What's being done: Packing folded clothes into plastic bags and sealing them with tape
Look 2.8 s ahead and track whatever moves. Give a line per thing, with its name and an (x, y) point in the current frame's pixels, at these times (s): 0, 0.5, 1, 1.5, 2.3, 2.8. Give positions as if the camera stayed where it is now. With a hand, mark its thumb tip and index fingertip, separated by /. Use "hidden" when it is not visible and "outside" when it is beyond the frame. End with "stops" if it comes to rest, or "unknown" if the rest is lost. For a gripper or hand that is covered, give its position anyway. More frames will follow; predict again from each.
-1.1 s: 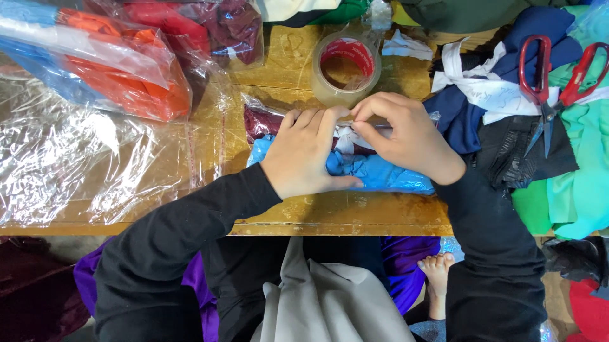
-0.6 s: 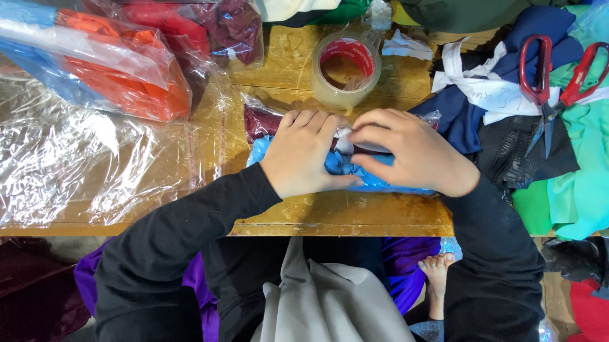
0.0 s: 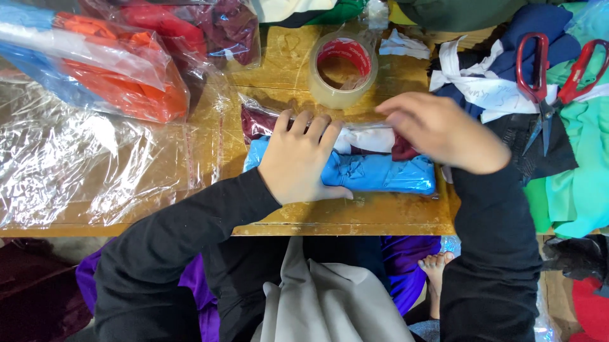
plastic bag of blue and maroon clothes: (341, 152) (353, 155) (363, 165) (348, 120) (341, 94) (338, 102)
roll of clear tape with red core: (344, 69) (344, 69) (346, 70) (415, 69) stops
left hand: (347, 198)/(337, 124) (343, 196)/(355, 132) (338, 203)/(358, 154) (329, 117)/(347, 112) (321, 111)/(332, 92) (309, 184)/(357, 156)
right hand: (392, 120)/(378, 113) (430, 94)/(404, 104) (341, 106)/(375, 37) (396, 100)/(466, 37) (358, 180)/(361, 139) (350, 178)/(359, 141)

